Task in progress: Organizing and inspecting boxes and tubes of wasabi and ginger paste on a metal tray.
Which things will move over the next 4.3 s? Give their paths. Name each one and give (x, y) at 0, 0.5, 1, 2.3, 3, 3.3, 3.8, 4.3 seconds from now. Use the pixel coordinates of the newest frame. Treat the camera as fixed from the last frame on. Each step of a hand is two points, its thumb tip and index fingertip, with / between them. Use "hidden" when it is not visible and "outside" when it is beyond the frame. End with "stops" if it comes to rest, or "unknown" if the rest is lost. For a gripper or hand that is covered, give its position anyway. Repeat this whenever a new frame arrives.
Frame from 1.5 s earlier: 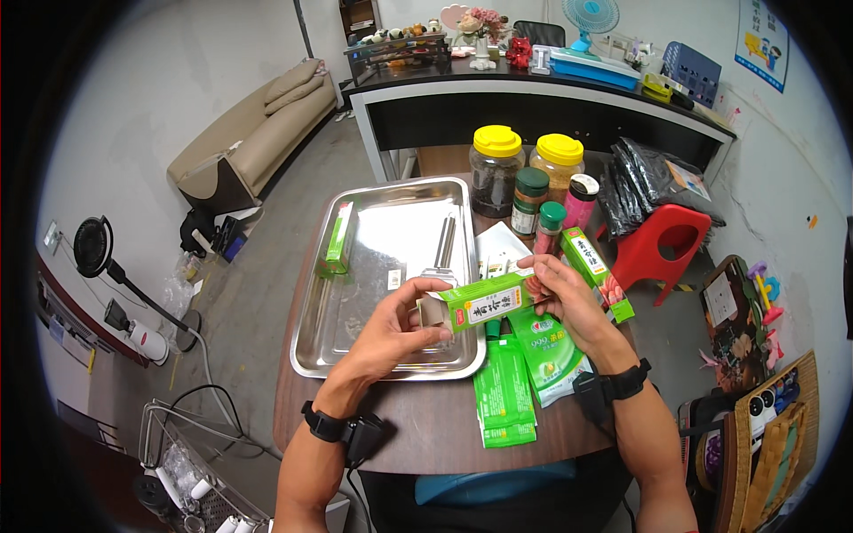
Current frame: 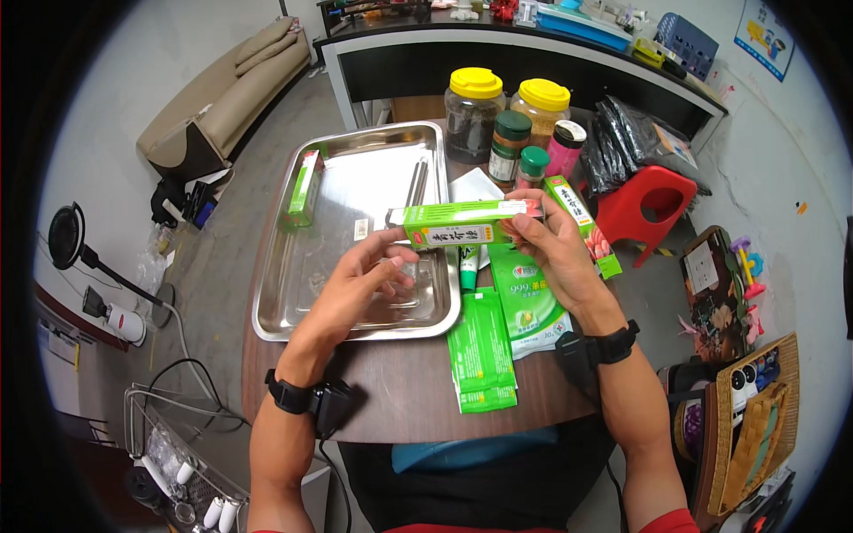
green wasabi carton: (467, 224) (476, 233) (488, 234) (602, 145) (616, 154) (599, 174) (614, 159) (587, 193)
wasabi tube with green cap: hidden hidden hidden (467, 248) (493, 258) stops
left hand: (370, 259)/(385, 238) (382, 276)/(392, 261) (400, 290)/(403, 279) (425, 300)/(435, 252) (422, 314)/(438, 266) stops
right hand: (512, 223)/(496, 228) (532, 221)/(517, 216) (552, 219)/(540, 205) (631, 203)/(640, 176) (638, 171)/(629, 157) (639, 173)/(622, 164) (665, 178)/(647, 162) (644, 174)/(624, 167)

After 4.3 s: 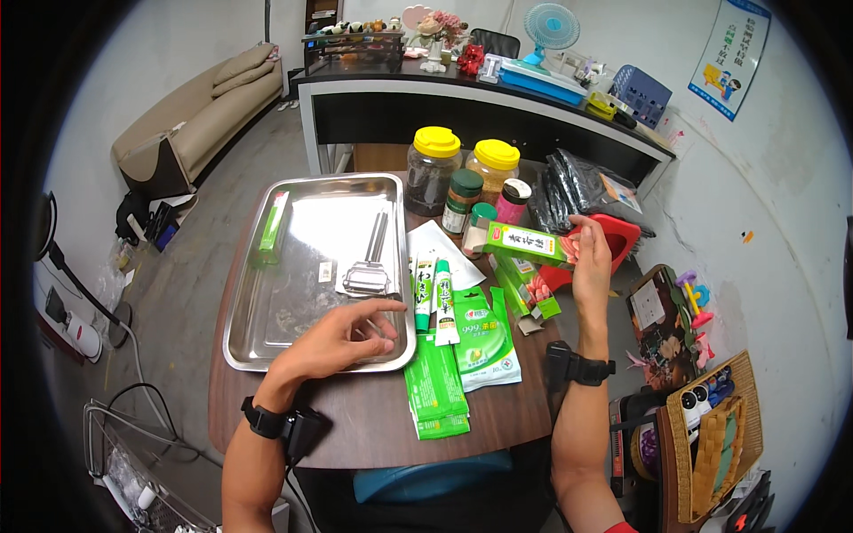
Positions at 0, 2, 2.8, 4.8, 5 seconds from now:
green wasabi carton: (528, 244) (524, 244) (522, 248) (489, 264) (489, 264)
right hand: (579, 226)/(562, 220) (528, 287)/(553, 287) (532, 288)/(555, 283) (502, 280)/(510, 250) (494, 282)/(501, 249)

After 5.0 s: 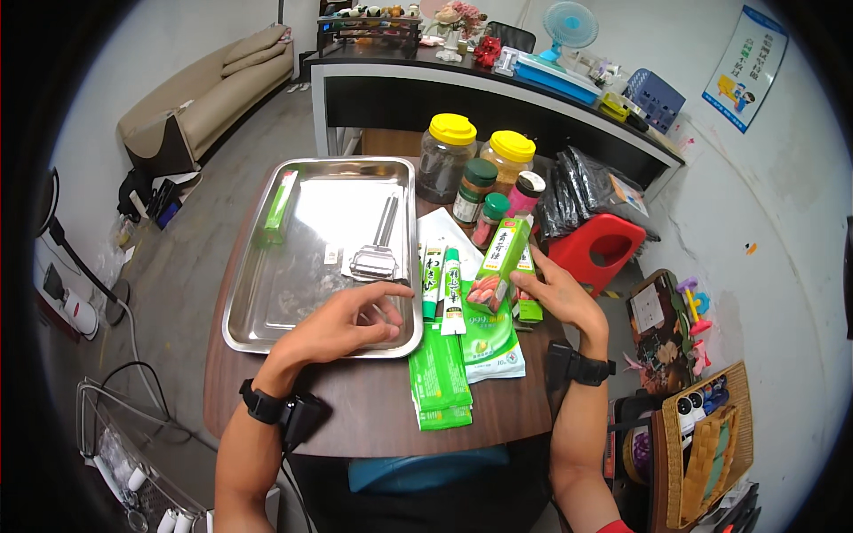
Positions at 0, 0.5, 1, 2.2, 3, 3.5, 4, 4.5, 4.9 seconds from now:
green wasabi carton: (279, 207) (279, 207) (279, 207) (279, 211) (426, 278) (423, 276) (427, 260) (428, 273) (433, 271)
left hand: (386, 332)/(402, 296) (388, 335)/(405, 298) (368, 330)/(386, 296) (266, 231)/(267, 221) (362, 285)/(363, 253) (362, 303)/(362, 288) (378, 295)/(375, 280) stops
right hand: (502, 275)/(510, 242) (507, 264)/(520, 241) (485, 253)/(494, 265) (424, 328)/(455, 325) (438, 319)/(441, 283) (445, 326)/(446, 295) (450, 320)/(450, 290) (460, 314)/(462, 285) (468, 308)/(470, 279)

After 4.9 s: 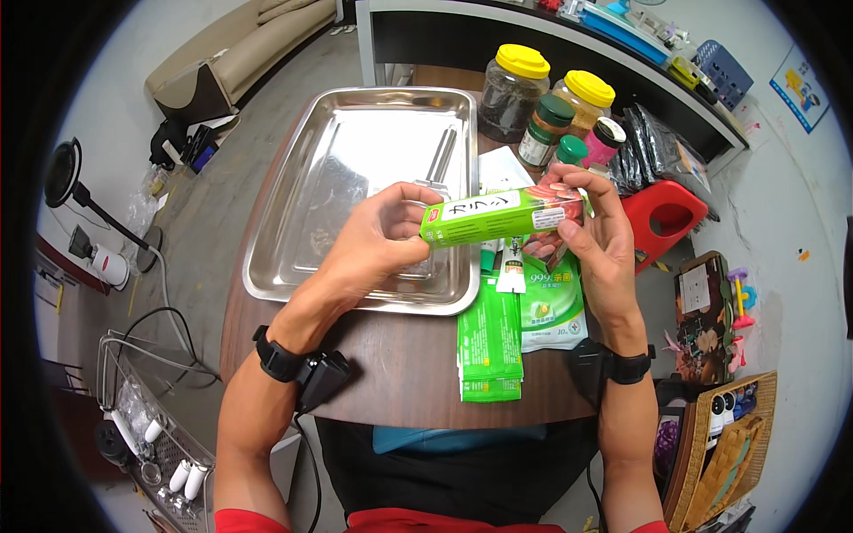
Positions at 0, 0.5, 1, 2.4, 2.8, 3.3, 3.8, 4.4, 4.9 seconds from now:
green wasabi carton: (503, 216) (502, 220) (517, 205) (503, 219) (527, 214) (532, 237) (547, 217) (581, 210) (603, 296)
wasabi tube with green cap: hidden hidden hidden hidden hidden (454, 275) (464, 241) (452, 215) (429, 218)
left hand: (434, 244)/(432, 222) (436, 246)/(434, 223) (436, 251)/(435, 225) (444, 256)/(444, 224) (441, 253)/(441, 221) (445, 257)/(445, 222) (447, 258)/(449, 221) (450, 254)/(452, 215) (450, 252)/(452, 212)
right hand: (535, 264)/(541, 231) (541, 255)/(550, 224) (554, 243)/(564, 213) (579, 238)/(595, 214) (587, 230)/(603, 207) (599, 230)/(617, 209) (606, 222)/(626, 203) (619, 219)/(641, 202) (642, 230)/(642, 222)

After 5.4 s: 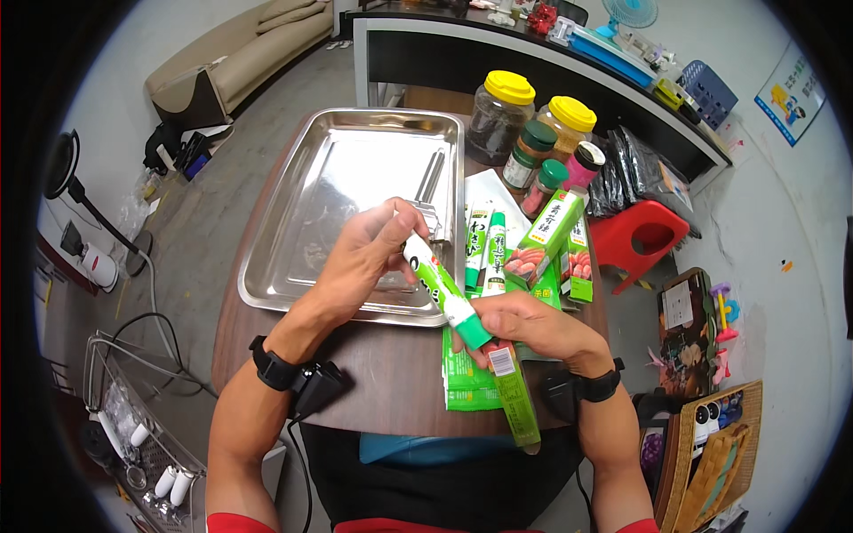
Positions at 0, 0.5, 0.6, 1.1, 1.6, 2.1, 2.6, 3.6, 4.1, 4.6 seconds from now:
green wasabi carton: (513, 393) (522, 391) (522, 391) (520, 391) (521, 392) (521, 392) (520, 393) (529, 374) (535, 364) (549, 366)
wasabi tube with green cap: (443, 286) (446, 266) (447, 267) (445, 269) (446, 273) (445, 274) (444, 275) (492, 225) (484, 241) (469, 252)
left hand: (435, 284)/(439, 243) (435, 283)/(439, 241) (436, 284)/(441, 242) (440, 284)/(444, 240) (441, 286)/(447, 240) (442, 291)/(449, 244) (444, 293)/(452, 244) (440, 330)/(457, 280) (429, 332)/(454, 286) (427, 330)/(444, 279)
right hand: (533, 289)/(521, 281) (461, 321)/(446, 320) (454, 328)/(443, 329) (453, 328)/(448, 332) (452, 330)/(460, 338) (453, 334)/(458, 341) (453, 337)/(455, 342) (450, 331)/(446, 337) (426, 322)/(423, 328) (422, 315)/(419, 320)

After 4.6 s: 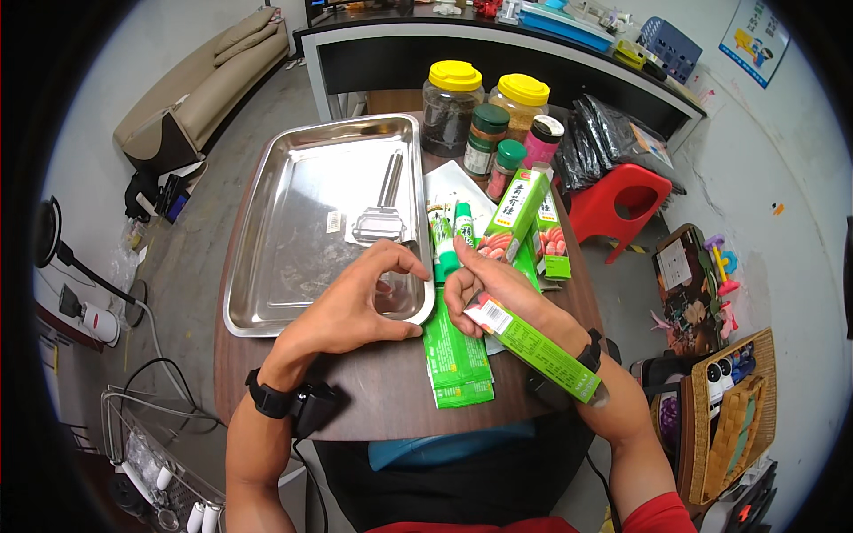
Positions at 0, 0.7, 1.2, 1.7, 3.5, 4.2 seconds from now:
green wasabi carton: (536, 349) (516, 311) (495, 234) (468, 179) (450, 217) (450, 217)
left hand: (407, 331)/(415, 279) (407, 329)/(408, 282) (392, 319)/(393, 270) (393, 322)/(393, 274) (384, 278)/(381, 267) (358, 237)/(356, 237)
right hand: (396, 319)/(396, 323) (442, 328)/(437, 329) (452, 322)/(444, 323) (452, 323)/(443, 322) (454, 359)/(439, 352) (425, 341)/(406, 330)

